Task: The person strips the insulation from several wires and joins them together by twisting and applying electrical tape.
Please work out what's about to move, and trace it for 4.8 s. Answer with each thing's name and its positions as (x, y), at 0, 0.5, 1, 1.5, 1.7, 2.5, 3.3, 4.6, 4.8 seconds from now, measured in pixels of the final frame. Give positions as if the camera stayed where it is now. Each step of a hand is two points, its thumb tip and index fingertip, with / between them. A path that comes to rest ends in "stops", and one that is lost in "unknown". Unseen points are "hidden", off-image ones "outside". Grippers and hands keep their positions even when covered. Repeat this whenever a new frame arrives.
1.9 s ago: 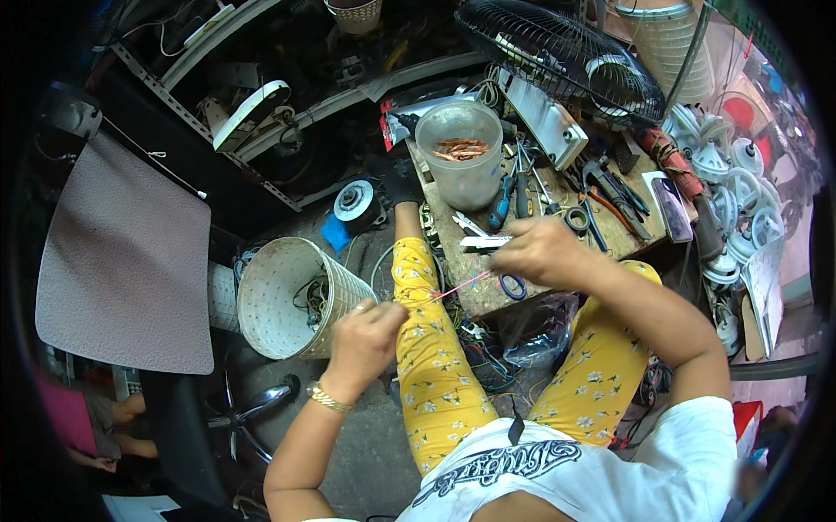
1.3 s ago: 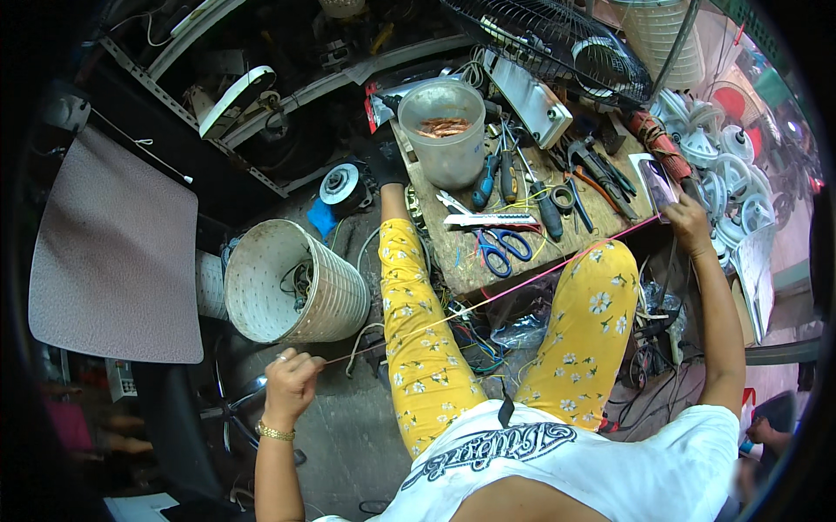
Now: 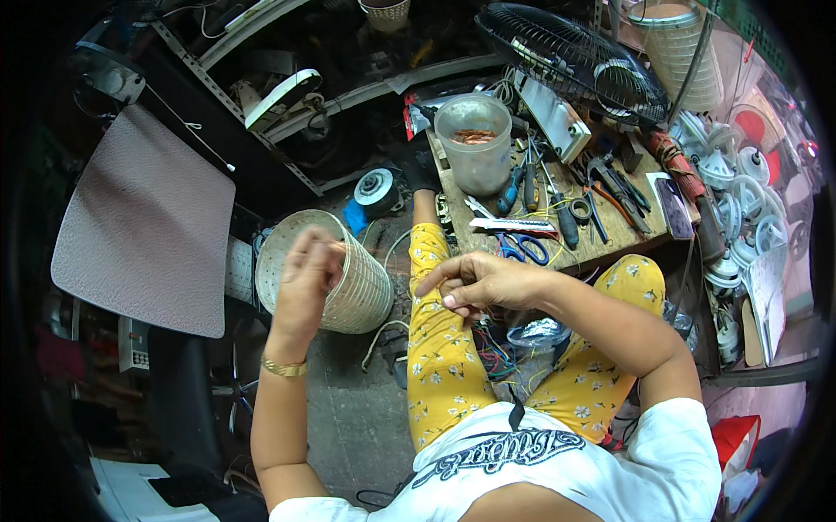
pink-insulated copper wire: (372, 271) (315, 283) (386, 254) (438, 299) (456, 277) (451, 267) (466, 251) (465, 224) (464, 226)
red-handled utility knife: (512, 226) (512, 226) (512, 226) (512, 226) (512, 226) (503, 225) (503, 241) (471, 223) (468, 223)
left hand: (324, 246)/(334, 249) (272, 264)/(282, 263) (340, 238)/(354, 236) (393, 269)/(390, 246) (466, 290)/(457, 275) (444, 278)/(443, 279) (460, 259)/(455, 257) (452, 242)/(449, 250) (453, 246)/(448, 252)
right hand: (440, 303)/(419, 291) (446, 264)/(431, 249) (434, 277)/(416, 274) (464, 291)/(468, 285) (466, 281)/(470, 273) (513, 214)/(513, 204) (477, 229)/(480, 231) (462, 239)/(461, 224) (461, 240)/(461, 226)

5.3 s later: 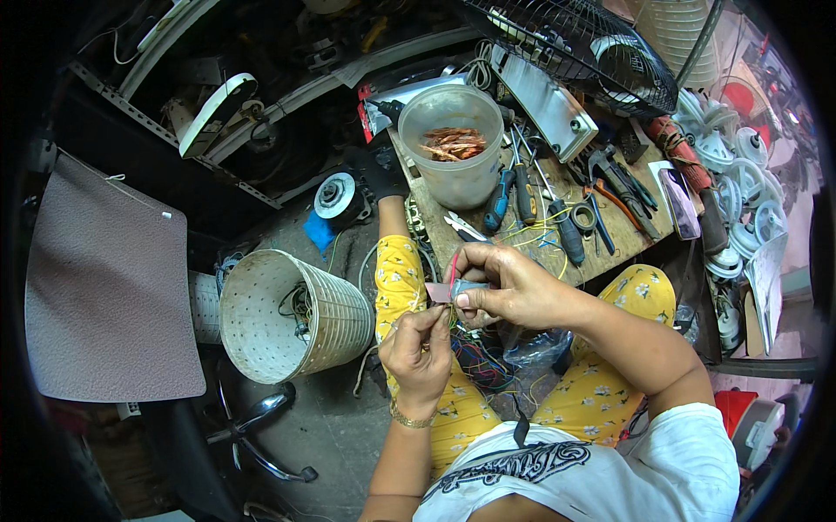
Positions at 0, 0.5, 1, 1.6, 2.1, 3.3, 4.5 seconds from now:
pink-insulated copper wire: (452, 281) (448, 307) (453, 317) (437, 306) (444, 310) (461, 304) (441, 312)
red-handled utility knife: (465, 290) (468, 291) (470, 297) (502, 215) (530, 189) stops
left hand: (441, 313)/(436, 315) (439, 329)/(437, 331) (449, 340)/(445, 346) (433, 325)/(432, 328) (439, 314)/(434, 316) (445, 305)/(445, 296) (423, 291)/(408, 262)
right hand: (457, 303)/(451, 287) (457, 302)/(449, 285) (462, 309)/(452, 296) (500, 238)/(493, 200) (458, 313)/(460, 309) (444, 314)/(438, 241) (439, 273)/(412, 246)

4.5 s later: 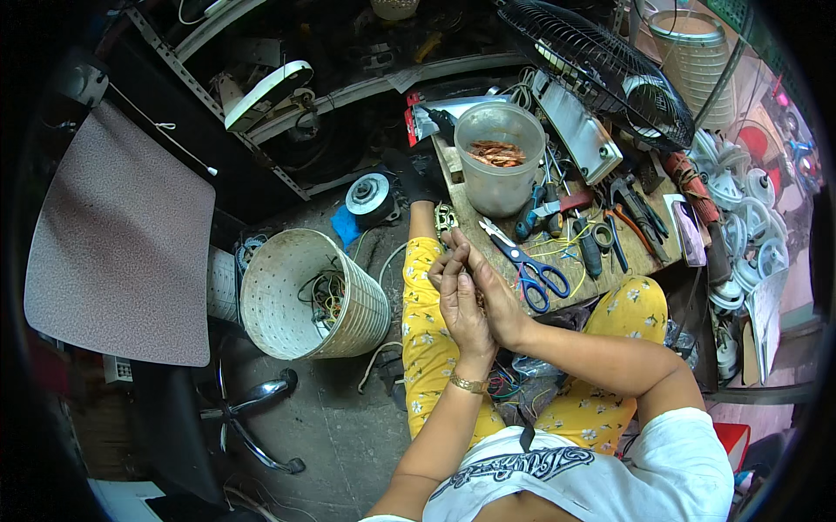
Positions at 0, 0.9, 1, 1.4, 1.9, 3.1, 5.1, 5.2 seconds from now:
pink-insulated copper wire: (478, 298) hidden hidden hidden (475, 132) hidden hidden hidden
white plastic basket: (313, 295) (313, 295) (313, 295) (313, 295) (313, 295) (347, 323) stops
left hand: (465, 276)/(452, 250) (427, 286)/(445, 246) (411, 285)/(434, 243) (422, 285)/(448, 238) (419, 104)/(449, 96) (376, 322)/(370, 315) (305, 310)/(312, 304) (306, 308)/(312, 300)
right hand: (484, 260)/(455, 237) (431, 302)/(425, 247) (419, 330)/(399, 282) (414, 319)/(391, 268) (600, 135)/(591, 105) (439, 351)/(411, 335) (418, 348)/(414, 338) (418, 348)/(413, 338)

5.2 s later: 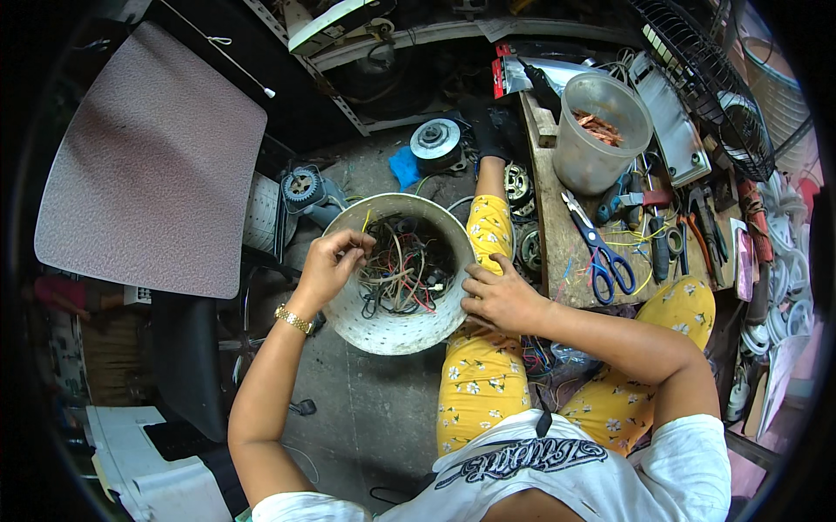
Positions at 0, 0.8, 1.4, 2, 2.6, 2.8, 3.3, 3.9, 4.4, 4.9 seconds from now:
white plastic basket: (396, 274) (393, 276) (394, 275) (396, 274) (394, 276) (394, 275) (394, 271) (372, 234) stops
short yellow wire: (366, 224) (396, 276) (385, 269) (371, 260) hidden hidden hidden hidden hidden hidden
red wire: hidden hidden hidden hidden hidden (401, 232) (415, 254) (541, 230) (563, 287) (574, 283)
left hand: (359, 253)/(369, 245) (386, 275)/(387, 261) (384, 279)/(388, 279) (355, 260)/(348, 257) (404, 262)/(398, 262) (391, 241)/(395, 247) (396, 266)/(409, 271) (521, 316)/(528, 299) (514, 352)/(521, 339) (512, 363)/(518, 349)
right hand: (473, 314)/(470, 303) (473, 316)/(469, 304) (474, 314)/(469, 305) (477, 313)/(468, 304) (477, 314)/(469, 305) (476, 314)/(467, 306) (466, 305)/(461, 254) (557, 214)/(525, 226) (615, 182)/(600, 213) (643, 160)/(626, 174)

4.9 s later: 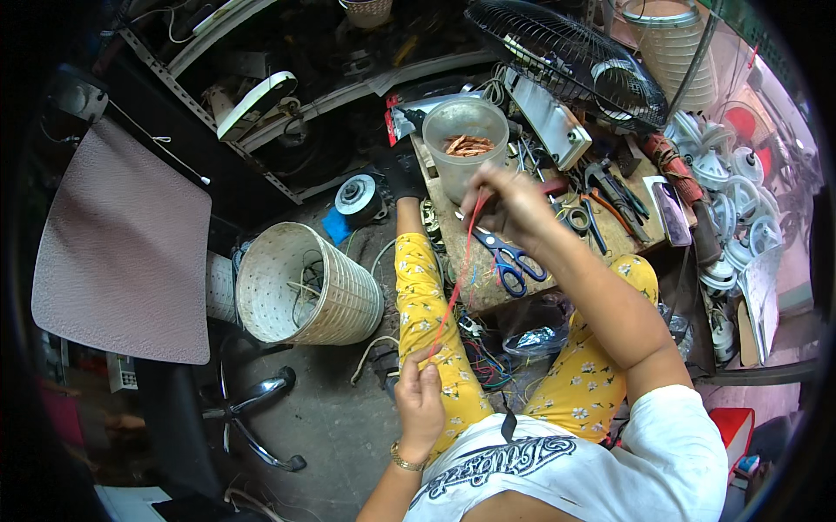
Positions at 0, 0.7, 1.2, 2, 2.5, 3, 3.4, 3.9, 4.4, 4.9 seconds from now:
red-handled utility knife: (551, 187) (534, 192) (504, 294) (493, 280) (494, 280) (440, 318) (442, 329) (443, 333) (439, 336) (452, 321)
red wire: (460, 281) (441, 329) (436, 315) (454, 292) (461, 292) (429, 305) (428, 312) (429, 316) (425, 324) (426, 341)
left hand: (431, 365)/(436, 353) (426, 352)/(431, 337) (433, 348)/(449, 344) (437, 347)/(451, 348) (437, 343)/(442, 344) (420, 335)/(433, 333) (421, 338)/(433, 332) (426, 344)/(435, 337) (423, 358)/(429, 363) (421, 367)/(434, 370)
right hand: (495, 157)/(483, 175) (537, 195)/(533, 181) (474, 284)/(466, 282) (465, 244)/(467, 253) (478, 218)/(474, 231) (436, 322)/(424, 316) (436, 334)/(431, 328) (437, 338)/(432, 332) (434, 342)/(428, 337) (444, 321)/(429, 312)

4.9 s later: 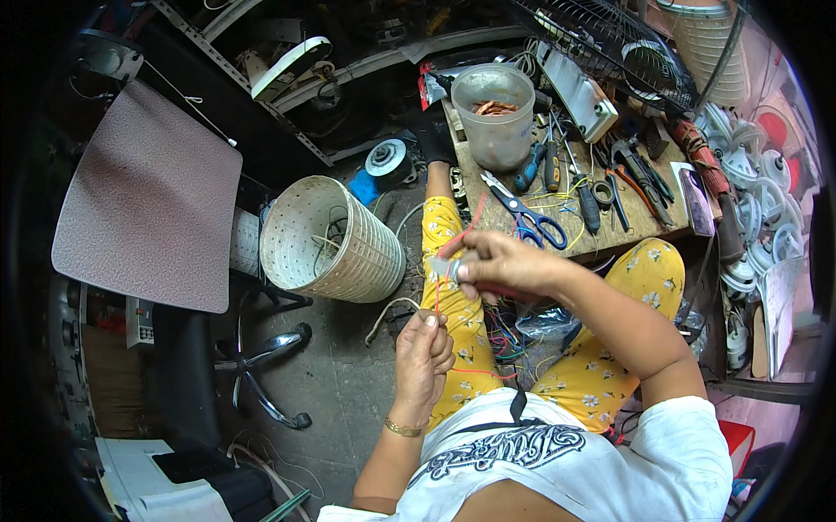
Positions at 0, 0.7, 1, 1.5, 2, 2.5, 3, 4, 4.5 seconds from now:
red-handled utility knife: (465, 273) (457, 291) stops
left hand: (430, 316)/(443, 322) (436, 311)/(448, 317) (435, 318)/(449, 322) (436, 329)/(447, 331) (441, 327)/(453, 331) (439, 328)/(448, 331) (440, 336)/(448, 338) (445, 310)/(448, 316) (445, 316)/(446, 320)
right hand: (456, 269)/(443, 262) (449, 291)/(444, 287) (451, 290)/(445, 290) (452, 287)/(448, 287) (451, 299)/(446, 300) (454, 294)/(448, 297) (455, 286)/(450, 289) (456, 291)/(449, 288) (452, 293)/(446, 287)

